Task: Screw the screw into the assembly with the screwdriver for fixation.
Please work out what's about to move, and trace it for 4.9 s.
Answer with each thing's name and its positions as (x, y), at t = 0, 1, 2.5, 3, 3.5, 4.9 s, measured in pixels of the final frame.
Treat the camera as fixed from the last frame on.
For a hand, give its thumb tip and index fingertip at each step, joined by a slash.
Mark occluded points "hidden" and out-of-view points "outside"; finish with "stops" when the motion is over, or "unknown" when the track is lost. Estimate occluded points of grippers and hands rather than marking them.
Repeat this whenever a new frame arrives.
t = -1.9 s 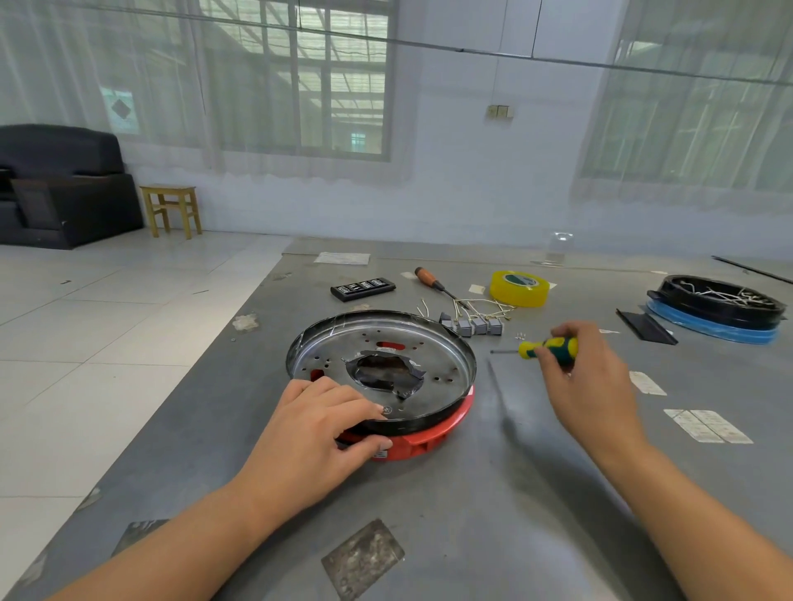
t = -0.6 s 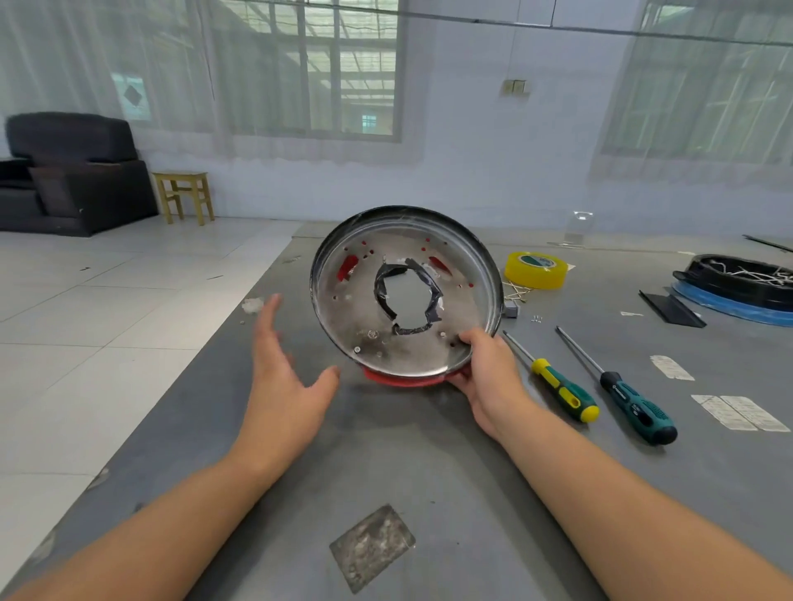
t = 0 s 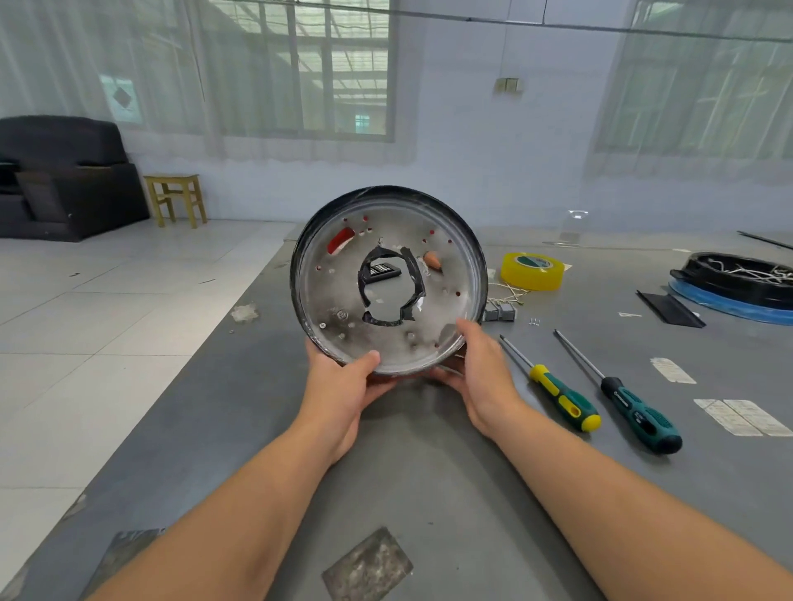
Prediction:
round black and red metal reel assembly: (389, 281) (383, 286) (365, 285) (365, 285) (366, 282) (404, 273)
left hand: (376, 357)/(345, 323) (359, 357)/(330, 329) (301, 316)/(342, 297) (300, 314)/(346, 297) (303, 316)/(347, 298) (308, 319)/(370, 312)
right hand: (453, 325)/(437, 327) (436, 319)/(436, 334) (403, 347)/(401, 392) (406, 344)/(397, 390) (406, 356)/(404, 380) (430, 344)/(428, 329)

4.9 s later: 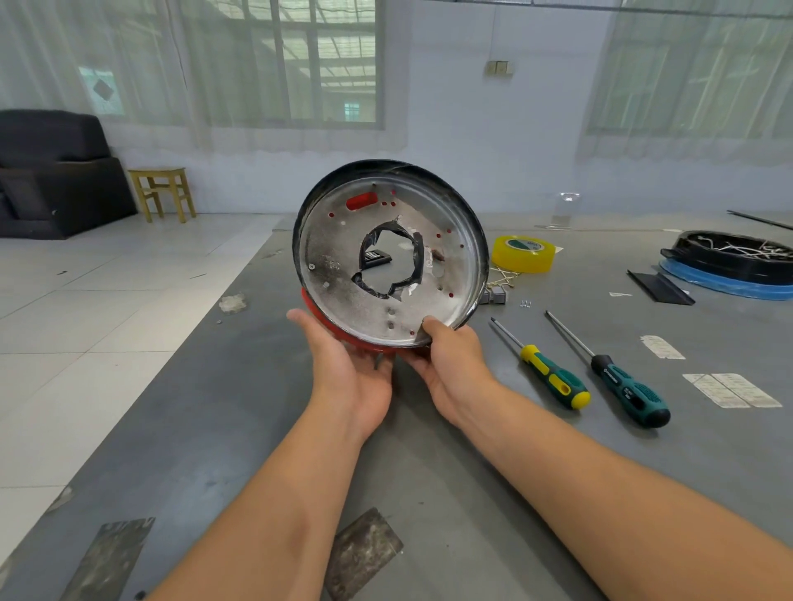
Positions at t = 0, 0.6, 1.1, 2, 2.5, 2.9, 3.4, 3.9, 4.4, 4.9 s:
round black and red metal reel assembly: (390, 255) (379, 254) (360, 256) (385, 250) (376, 249) (365, 255) (370, 261) (377, 263) (382, 265) (387, 267)
small silver screw: (523, 304) (523, 304) (522, 305) (522, 307) (479, 303) (421, 298) (377, 337) (382, 342) (379, 346) (381, 350)
left hand: (293, 304)/(357, 297) (399, 337)/(381, 325) (382, 328)/(372, 324) (389, 322)/(372, 312) (383, 321)/(367, 315) (367, 320)/(349, 319) (364, 327)/(341, 322) (366, 331)/(346, 327) (369, 331)/(348, 327) (375, 330)/(351, 323)
right hand: (420, 327)/(416, 312) (418, 319)/(417, 310) (454, 274)/(444, 294) (522, 304)/(531, 306) (529, 291)/(530, 295) (431, 295)/(428, 293) (385, 334)/(383, 331) (391, 340)/(384, 339) (382, 337)/(383, 345) (383, 339)/(389, 345)

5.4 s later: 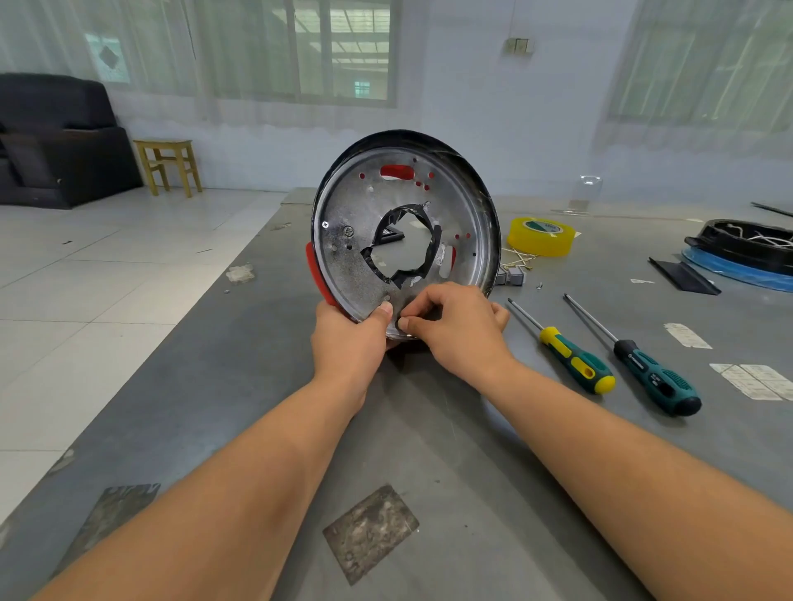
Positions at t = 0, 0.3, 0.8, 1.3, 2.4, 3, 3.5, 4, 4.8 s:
round black and red metal reel assembly: (404, 237) (402, 237) (391, 234) (350, 229) (326, 217) (353, 212) (358, 213) (368, 216) (376, 217)
yellow and green screwdriver: (565, 348) (565, 348) (565, 348) (521, 329) (405, 363) (424, 369) (427, 376) (430, 376) (436, 378)
small silver screw: (399, 323) (397, 324) (391, 319) (361, 316) (345, 303) (351, 302) (352, 303) (355, 305) (359, 307)
left hand: (391, 303)/(362, 296) (390, 303)/(360, 296) (377, 302)/(347, 296) (347, 303)/(318, 294) (329, 294)/(300, 284) (334, 288)/(293, 269) (334, 288)/(293, 267) (340, 287)/(300, 266) (347, 285)/(310, 263)
right hand: (399, 316)/(407, 320) (398, 317)/(403, 321) (499, 320)/(499, 304) (532, 338)/(523, 335) (399, 356)/(385, 345) (407, 344)/(391, 347) (407, 340)/(395, 376) (407, 340)/(396, 389) (391, 367)/(402, 379)

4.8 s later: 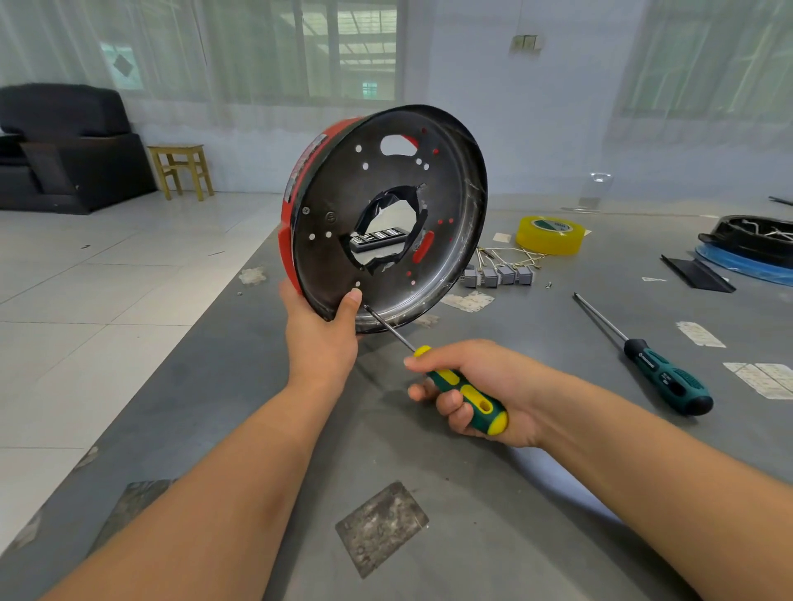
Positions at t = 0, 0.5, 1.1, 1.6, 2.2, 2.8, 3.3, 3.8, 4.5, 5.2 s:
round black and red metal reel assembly: (384, 219) (380, 215) (371, 216) (336, 227) (341, 235) (346, 236) (351, 235) (355, 237) (361, 238) (353, 237)
yellow and green screwdriver: (445, 377) (445, 378) (441, 373) (433, 313) (429, 316) (436, 314) (438, 316) (445, 314) (437, 308) (437, 313)
small silver screw: (368, 307) (367, 306) (362, 307) (343, 313) (346, 318) (348, 320) stops
left hand: (356, 287)/(320, 265) (356, 284)/(314, 262) (348, 287)/(311, 271) (328, 293)/(295, 295) (329, 300)/(295, 295) stops
right hand: (400, 367)/(411, 378) (406, 358)/(411, 379) (418, 341)/(417, 361) (464, 306)/(454, 290) (461, 328)/(468, 296) (475, 310)/(484, 303) (473, 304)/(492, 310) (480, 282)/(498, 324) (468, 288)/(491, 281) (472, 300)/(490, 301)

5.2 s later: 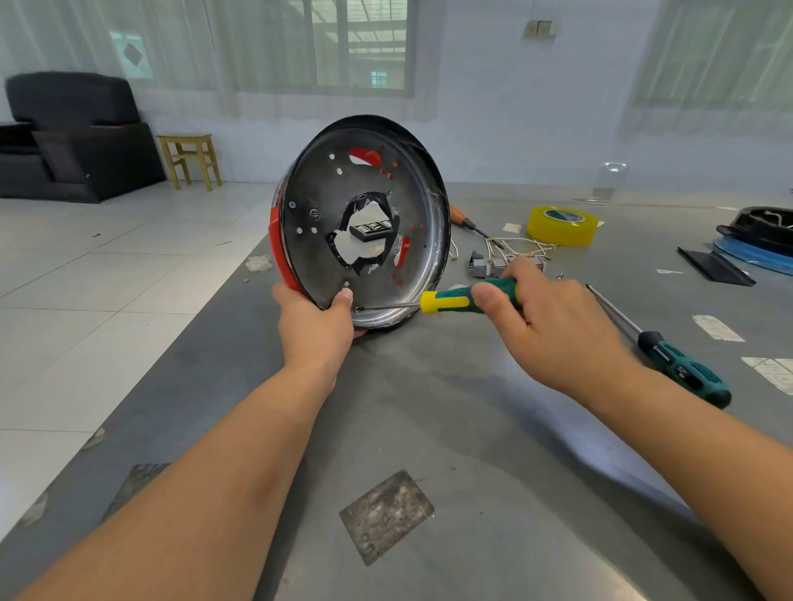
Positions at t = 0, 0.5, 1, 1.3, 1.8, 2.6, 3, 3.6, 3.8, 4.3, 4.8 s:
round black and red metal reel assembly: (361, 223) (353, 221) (358, 221) (350, 220) (353, 220) (340, 218) (334, 209) (430, 233) (441, 221) (424, 220) (436, 219)
yellow and green screwdriver: (446, 300) (438, 306) (437, 308) (436, 305) (440, 307) (504, 264) (482, 314) (522, 332) stops
small silver screw: (359, 309) (354, 308) (357, 308) (357, 309) (356, 308) (348, 305) (350, 298) (373, 317) (374, 297) (331, 245) (342, 223)
left hand: (341, 289)/(307, 281) (338, 289)/(304, 284) (339, 289)/(308, 284) (338, 287)/(303, 283) (337, 290)/(305, 283) (333, 286)/(298, 286) (325, 271)/(299, 277) (325, 230)/(366, 261) (330, 231)/(356, 250) (403, 294)/(388, 275) (353, 245)/(396, 267)
right hand: (482, 287)/(500, 289) (469, 295)/(493, 296) (455, 294)/(486, 300) (451, 306)/(471, 277) (463, 279)/(482, 305) (539, 250)/(546, 263) (498, 328)/(500, 314) (523, 261)/(506, 278) (520, 269)/(508, 271) (476, 290)/(467, 294) (463, 314)/(440, 335)

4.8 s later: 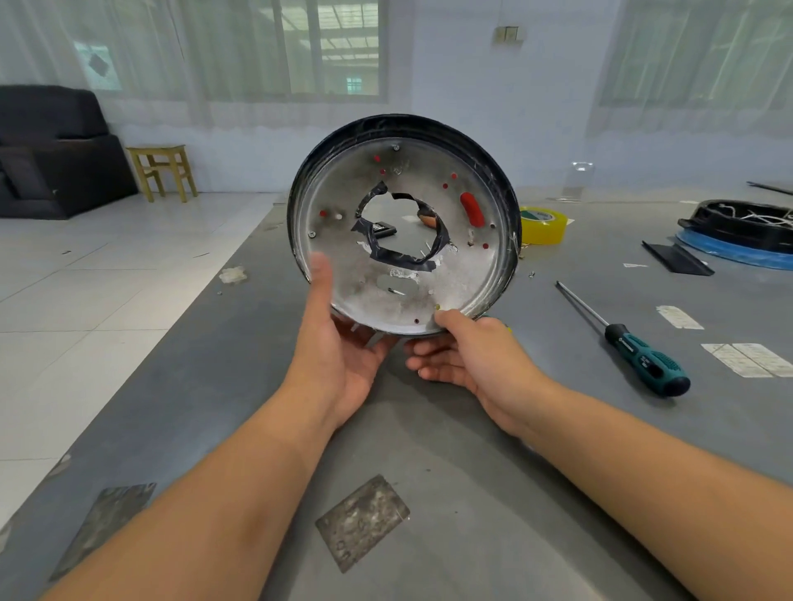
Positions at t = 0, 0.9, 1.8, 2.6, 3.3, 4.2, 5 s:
round black and red metal reel assembly: (404, 226) (386, 235) (395, 225) (414, 228) (350, 227) stops
small silver screw: (311, 233) (292, 232) (298, 223) (325, 226) (266, 242) stops
left hand: (321, 254)/(368, 273) (282, 268)/(360, 272) (289, 264)/(370, 267) (397, 310)/(382, 288) (358, 304)/(335, 287) (354, 300)/(339, 283) (356, 303)/(330, 283)
right hand: (435, 317)/(414, 339) (407, 335)/(383, 339) (412, 332)/(389, 334) (429, 328)/(411, 321) (518, 280)/(520, 289) (542, 278)/(537, 277) (529, 288)/(521, 293)

